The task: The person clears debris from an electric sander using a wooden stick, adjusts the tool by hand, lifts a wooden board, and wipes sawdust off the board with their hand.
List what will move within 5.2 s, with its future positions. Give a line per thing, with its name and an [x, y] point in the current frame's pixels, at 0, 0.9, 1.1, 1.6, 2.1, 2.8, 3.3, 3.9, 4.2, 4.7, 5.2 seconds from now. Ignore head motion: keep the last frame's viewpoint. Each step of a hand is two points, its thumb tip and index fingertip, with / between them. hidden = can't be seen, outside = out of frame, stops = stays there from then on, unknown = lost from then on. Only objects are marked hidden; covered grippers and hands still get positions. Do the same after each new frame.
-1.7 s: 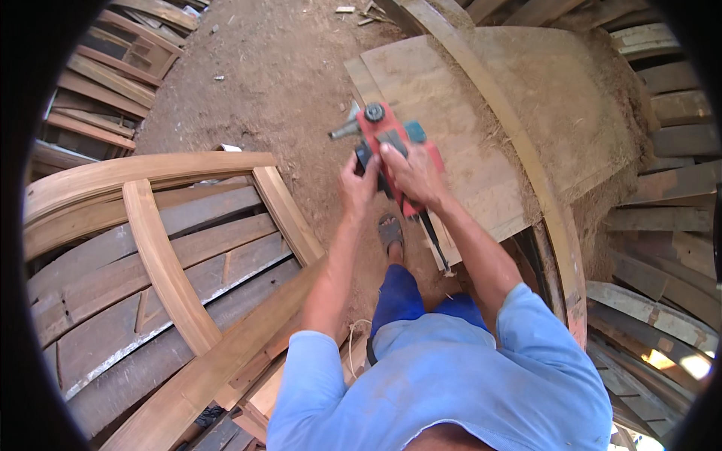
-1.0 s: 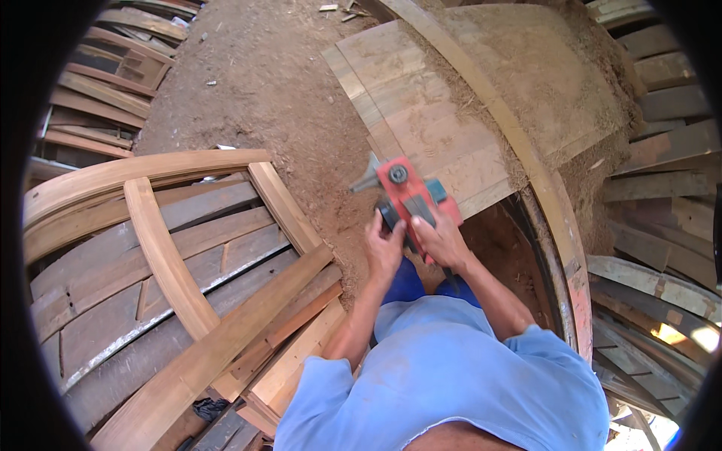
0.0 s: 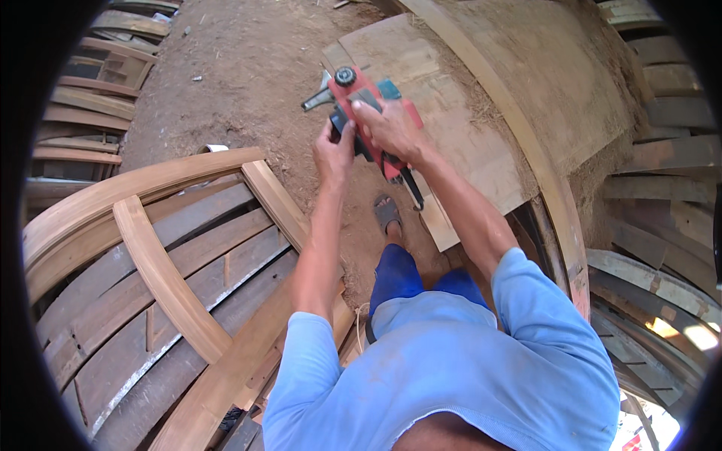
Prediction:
red electric hand planer: [364, 109] [400, 169] [376, 127] [339, 65] [412, 188] [402, 179] [370, 119] [401, 172] [371, 121] [332, 54] [411, 190]
left hand: [351, 124]/[348, 120] [388, 186]/[377, 174] [365, 143]/[358, 135] [324, 75]/[325, 74] [398, 203]/[387, 188] [391, 195]/[381, 180] [360, 137]/[353, 131] [390, 192]/[375, 178] [361, 139]/[350, 128] [318, 67]/[317, 64] [399, 207]/[380, 190]
right hand: [357, 105]/[367, 126] [398, 184]/[404, 192] [370, 133]/[381, 147] [324, 62]/[331, 70] [410, 203]/[412, 203] [401, 195]/[408, 199] [364, 121]/[371, 137] [398, 189]/[404, 194] [364, 126]/[377, 138] [323, 58]/[317, 51] [408, 205]/[412, 202]

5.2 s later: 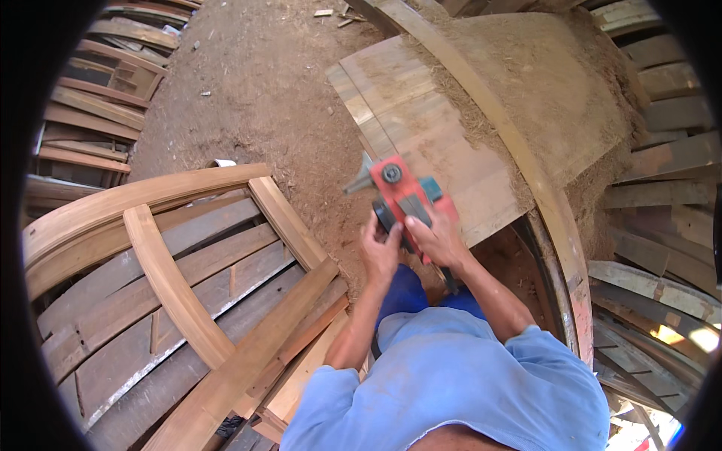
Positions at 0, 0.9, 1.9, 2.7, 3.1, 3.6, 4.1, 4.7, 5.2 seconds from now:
red electric hand planer: [410, 205] [365, 130] [362, 123] [414, 219] [431, 253] [383, 163] [334, 74] [376, 145] [347, 100]
left hand: [399, 222]/[381, 205] [355, 143]/[348, 136] [352, 138]/[345, 131] [402, 231]/[392, 216] [419, 268]/[401, 250] [373, 180]/[362, 169] [318, 86]/[320, 85] [366, 162]/[355, 153] [333, 111]/[331, 108]
right hand: [406, 220]/[410, 217] [357, 130]/[366, 143] [354, 123]/[363, 134] [413, 233]/[416, 233] [431, 278]/[432, 271] [377, 173]/[391, 182] [328, 80]/[322, 72] [368, 151]/[378, 158] [332, 102]/[332, 101]

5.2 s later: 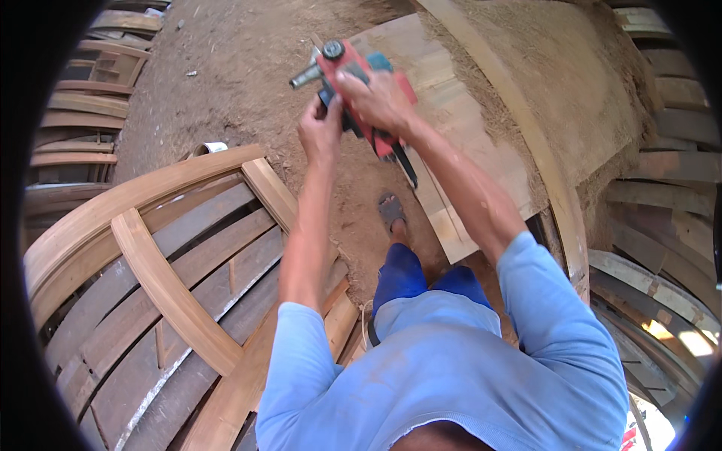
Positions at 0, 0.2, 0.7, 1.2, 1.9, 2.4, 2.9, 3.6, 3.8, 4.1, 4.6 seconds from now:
red electric hand planer: [355, 86] [408, 163] [416, 193] [350, 106] [428, 242] [458, 302] [439, 298] [420, 294] [434, 278] [460, 270] [426, 214]
left hand: [339, 98]/[335, 93] [394, 181]/[383, 163] [404, 212]/[390, 193] [313, 116]/[300, 109] outside outside [332, 338]/[360, 281] [404, 304]/[383, 283] [427, 298]/[403, 274] [448, 283]/[426, 265] [414, 225]/[401, 210]
right hand: [339, 89]/[338, 87] [404, 175]/[410, 179] [415, 212]/[419, 213] [335, 123]/[350, 125] [410, 302]/[419, 293] [444, 312]/[454, 291] [431, 311]/[437, 298] [421, 305]/[422, 300] [436, 303]/[434, 296] [460, 297]/[459, 292] [428, 238]/[430, 232]

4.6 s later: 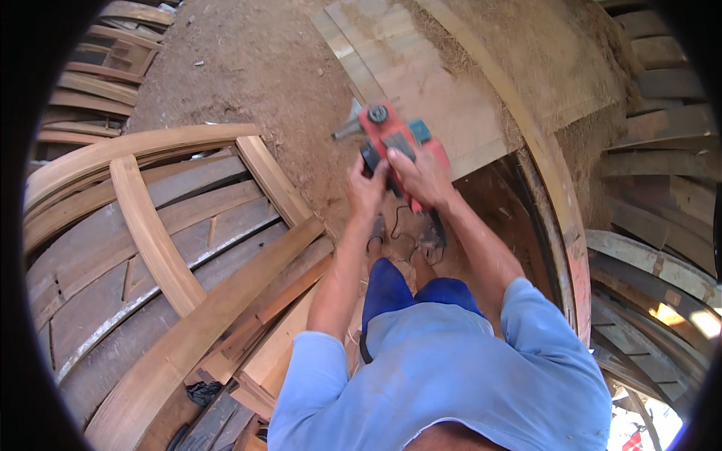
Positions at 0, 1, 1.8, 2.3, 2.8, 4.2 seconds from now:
red electric hand planer: [396, 145] [384, 116] [420, 238] [443, 208] [438, 188] [437, 207]
left hand: [387, 162]/[376, 152] [371, 132]/[368, 128] [397, 140]/[377, 112] [388, 110]/[395, 104] [391, 105]/[397, 89] [409, 143]/[429, 129]
right hand: [391, 154]/[399, 160] [371, 125]/[381, 135] [409, 239]/[413, 236] [442, 195]/[442, 206] [436, 184]/[439, 191] [437, 202]/[438, 205]

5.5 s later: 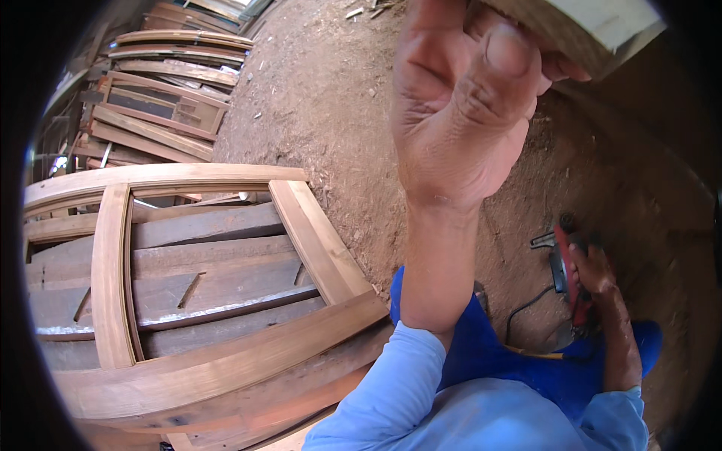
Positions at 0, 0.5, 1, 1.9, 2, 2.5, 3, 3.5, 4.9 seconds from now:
red electric hand planer: [573, 268] [573, 268] [574, 269] [559, 257] [561, 255] [564, 262] [322, 373] outside outside
left hand: [454, 62]/outside [396, 29]/outside [548, 80]/outside [344, 64]/outside [333, 69]/outside [499, 103]/[518, 97] [325, 375]/[312, 347] [377, 75]/[335, 91] outside
right hand: [570, 247]/[573, 260] [570, 246]/[572, 256] [571, 247]/[574, 257] [557, 244]/[560, 250] [558, 245]/[560, 250] [540, 273]/[554, 237] outside/[373, 375] unknown

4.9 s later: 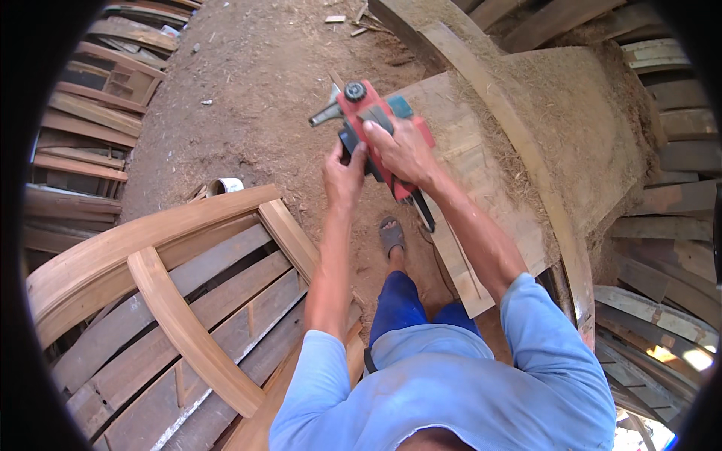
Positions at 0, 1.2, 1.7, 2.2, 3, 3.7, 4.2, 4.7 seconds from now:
red electric hand planer: [375, 125] [372, 120] [441, 249] [392, 156] [444, 253] [395, 164] [444, 253] [406, 184]
left hand: [365, 145]/[361, 135] [359, 138]/[354, 128] [430, 267]/[404, 248] [381, 175]/[370, 165] [430, 270]/[408, 251] [382, 177]/[376, 165] [429, 266]/[410, 249] [395, 201]/[386, 189]
right hand: [370, 128]/[379, 141] [363, 120]/[374, 133] [440, 270]/[443, 266] [389, 165]/[400, 174] [443, 273]/[445, 268] [389, 174]/[394, 173] [444, 272]/[444, 270] [403, 197]/[415, 205]

